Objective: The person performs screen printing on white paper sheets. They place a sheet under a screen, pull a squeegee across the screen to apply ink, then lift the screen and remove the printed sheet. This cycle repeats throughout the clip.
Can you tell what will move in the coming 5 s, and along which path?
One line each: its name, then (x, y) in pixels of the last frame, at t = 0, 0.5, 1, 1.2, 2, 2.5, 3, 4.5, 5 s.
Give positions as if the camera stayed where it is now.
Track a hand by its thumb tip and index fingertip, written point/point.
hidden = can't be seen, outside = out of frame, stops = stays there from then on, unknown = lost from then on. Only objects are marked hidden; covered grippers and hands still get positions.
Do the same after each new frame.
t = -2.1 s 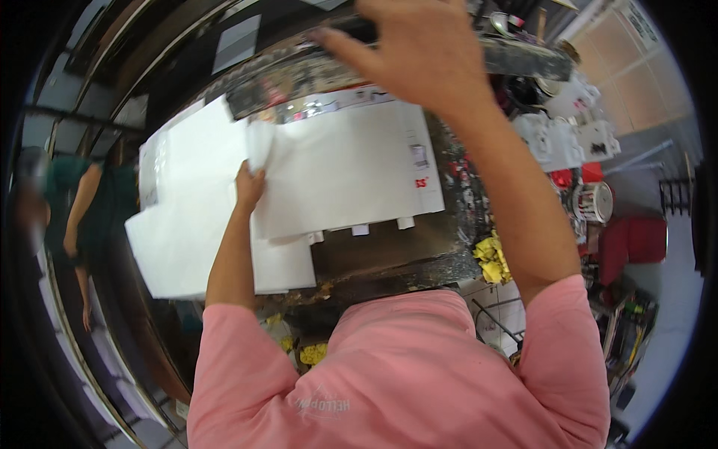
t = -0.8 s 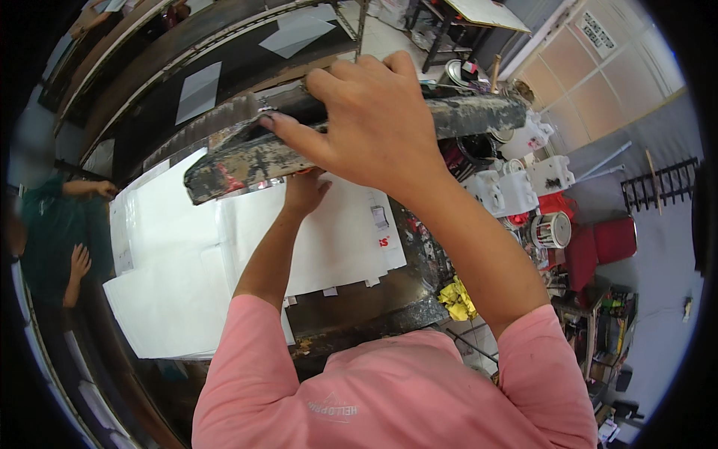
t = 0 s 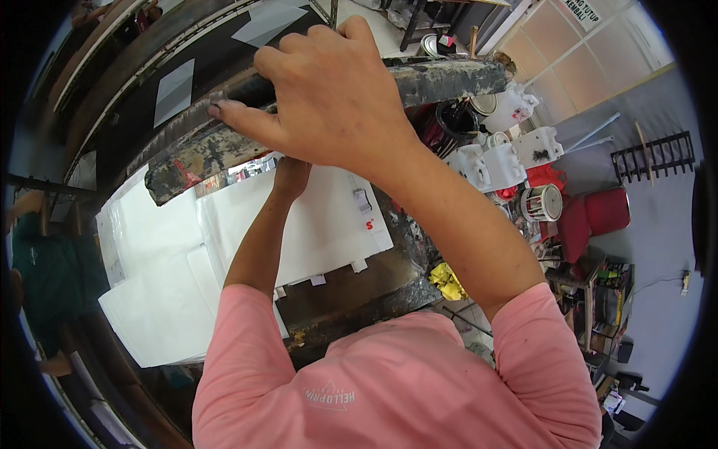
ink-stained screen printing frame: (314, 107) (315, 99) (310, 81) (301, 75) (331, 172) (331, 175) (331, 175) (327, 164) (311, 129)
small black squeegee: (260, 92) hidden hidden hidden (347, 222) (303, 109) (332, 190) (323, 205) (268, 118)
white paper sheet: (294, 227) (295, 225) (283, 226) (240, 242) stops
left hand: (309, 155)/(306, 145) (360, 255)/(355, 237) (350, 297)/(318, 269) (357, 296)/(322, 267) (272, 281)/(310, 264) (288, 290)/(311, 284) (283, 281)/(313, 270) (231, 289)/(282, 258) (302, 291)/(259, 277)
right hand: (227, 118)/(282, 82) (232, 108)/(284, 69) (244, 112)/(300, 91) (249, 115)/(307, 97) (362, 225)/(343, 212) (303, 114)/(293, 113) (340, 195)/(325, 189) (304, 229)/(325, 191) (230, 143)/(287, 104)

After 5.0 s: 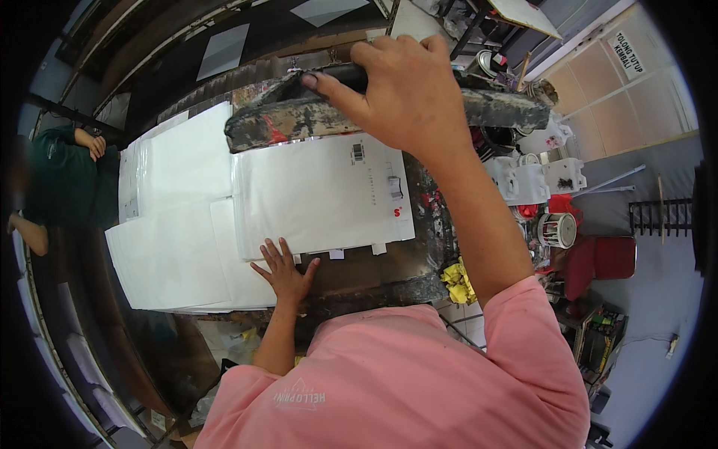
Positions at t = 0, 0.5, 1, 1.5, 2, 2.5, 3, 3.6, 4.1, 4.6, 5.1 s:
ink-stained screen printing frame: (376, 103) (376, 108) (380, 99) (376, 103) (379, 138) (374, 158) (374, 158) (385, 135) (376, 100) (382, 114) (379, 122)
small black squeegee: (350, 79) (360, 89) (359, 82) (341, 74) (367, 161) (375, 225) (358, 136) (366, 122) (344, 69) (362, 87) (365, 97)
white paper sheet: (317, 195) (299, 199) (95, 259) stops
white paper sheet: hidden hidden (327, 187) (319, 202) (270, 200) (270, 200) (270, 200) (270, 200) (270, 200) (301, 201) (79, 231)
left hand: (317, 261)/(278, 240) (250, 225)/(224, 212) (358, 235)/(354, 213) (366, 240)/(358, 217) (249, 240)/(302, 203) (292, 238)/(325, 244) (289, 244)/(321, 252) (255, 219)/(291, 178) (314, 263)/(277, 241) (253, 225)/(231, 215) (350, 240)/(346, 218)
right hand: (313, 89)/(367, 72) (321, 98)/(367, 75) (326, 98)/(365, 71) (313, 87)/(362, 67) (353, 177)/(367, 136) (377, 233)/(368, 220) (365, 139)/(355, 131) (336, 134)/(375, 117) (318, 65)/(369, 69) (326, 101)/(370, 79) (328, 116)/(370, 93)

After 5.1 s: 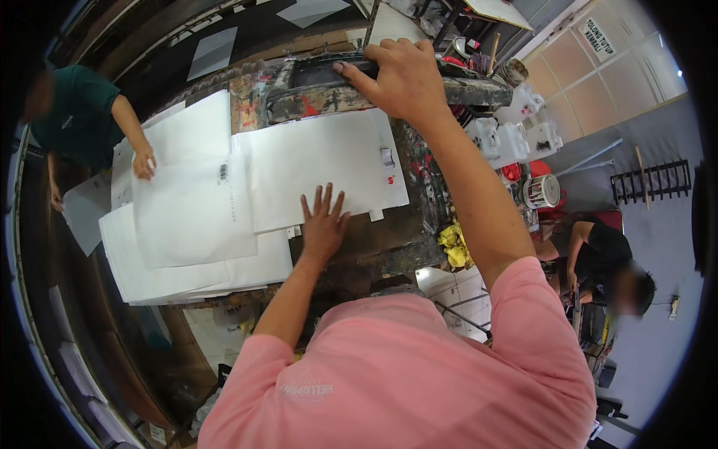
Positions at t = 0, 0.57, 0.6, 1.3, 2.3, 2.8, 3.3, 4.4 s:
ink-stained screen printing frame: (376, 84) (381, 72) (380, 73) (413, 100) (371, 128) (367, 121) (364, 116) (363, 115)
small black squeegee: (361, 68) (331, 59) (332, 58) (334, 91) (378, 173) stops
black inky rag: (509, 230) (509, 230) (509, 230) (509, 230) (507, 229) (363, 154) (360, 120) (359, 132)
white paper sheet: (317, 171) (314, 187) (315, 185) (262, 174) stops
left hand: (346, 213)/(342, 192) (356, 214)/(348, 195) (357, 215)/(349, 194) (376, 151)/(363, 90) (357, 210)/(363, 178) (368, 204)/(375, 177) (381, 192)/(385, 173) (378, 192)/(383, 166)
right hand: (337, 74)/(368, 60) (322, 57)/(357, 45) (323, 57)/(357, 45) (347, 103)/(356, 78) (509, 236)/(512, 232) (382, 155)/(375, 154) (370, 125)/(360, 127) (375, 137)/(363, 138)

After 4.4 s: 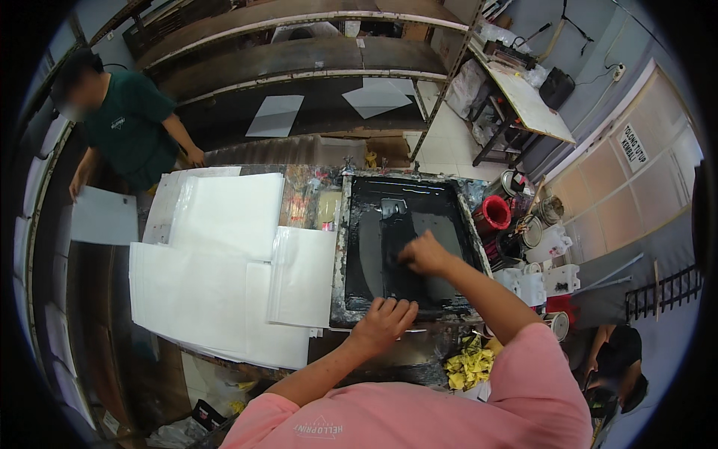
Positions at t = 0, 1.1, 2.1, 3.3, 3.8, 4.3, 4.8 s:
ink-stained screen printing frame: (406, 247) (428, 244) (445, 245) (449, 255) (449, 251) (445, 253) (451, 257)
crumpled yellow rag: (470, 364) (470, 364) (470, 364) (458, 351) (451, 330) (435, 344) (430, 336)
black inky rag: (398, 256) hidden hidden (517, 357) stops
left hand: (403, 324)/(413, 304) (400, 316)/(415, 284) (400, 304)/(417, 269) (403, 286)/(413, 250) (405, 283)/(417, 243) (401, 289)/(418, 256) (394, 293)/(417, 261)
right hand: (411, 264)/(401, 263) (423, 298)/(415, 290) (389, 250)/(383, 243) (451, 366)/(457, 349) (458, 343)/(466, 328) (419, 363)/(440, 334) (424, 348)/(428, 332)

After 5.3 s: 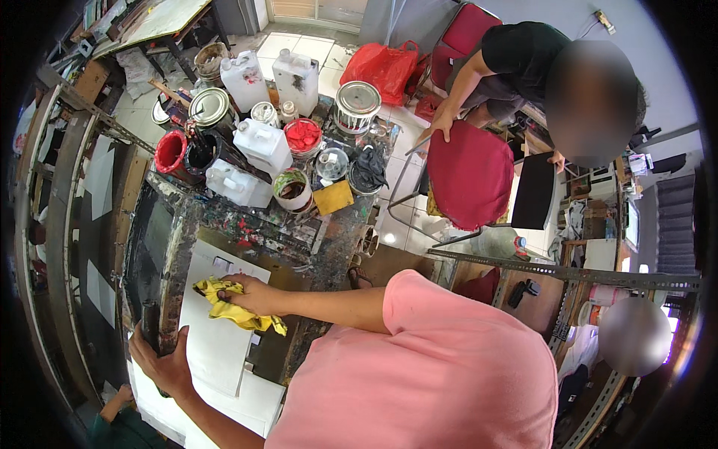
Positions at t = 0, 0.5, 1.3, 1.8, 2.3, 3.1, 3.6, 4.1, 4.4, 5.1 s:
ink-stained screen printing frame: (155, 264) (158, 264) (153, 274) (143, 285) (140, 286) stops
crumpled yellow rag: (236, 304) (205, 307) (216, 318) hidden hidden hidden hidden hidden hidden hidden
left hand: (177, 331)/(135, 325) (180, 335)/(139, 329) (207, 331)/(166, 326) (218, 329)/(183, 320) (211, 331)/(188, 322) (206, 333)/(181, 323) (207, 333)/(181, 324) (199, 332)/(177, 321) (211, 331)/(183, 321) (212, 331)/(179, 322)
right hand: (219, 296)/(218, 285) (191, 285)/(181, 302) (223, 273)/(214, 287) (205, 262)/(204, 273) (198, 254)/(202, 260) unknown

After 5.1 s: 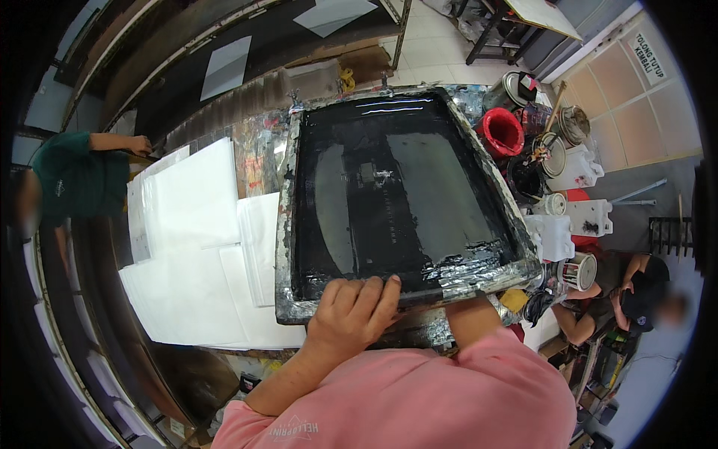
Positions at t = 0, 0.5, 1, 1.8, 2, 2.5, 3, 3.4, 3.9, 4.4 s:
ink-stained screen printing frame: (396, 200) (405, 202) (406, 199) (390, 175) (391, 183) (397, 178) (385, 213) (384, 201) stops
small black squeegee: hidden hidden (426, 310) (426, 310) (426, 310) (399, 298) (384, 291) (403, 280) (395, 276) (375, 219)
crumpled yellow rag: hidden hidden hidden (472, 296) (473, 304) (479, 317) stops
left hand: (401, 311)/(393, 278) (393, 303)/(385, 270) (383, 289)/(372, 257) (396, 277)/(365, 213) (398, 282)/(379, 205) (401, 258)/(409, 218) (276, 317)/(323, 291) (312, 292)/(344, 281) (308, 293)/(343, 287) (311, 301)/(344, 301)

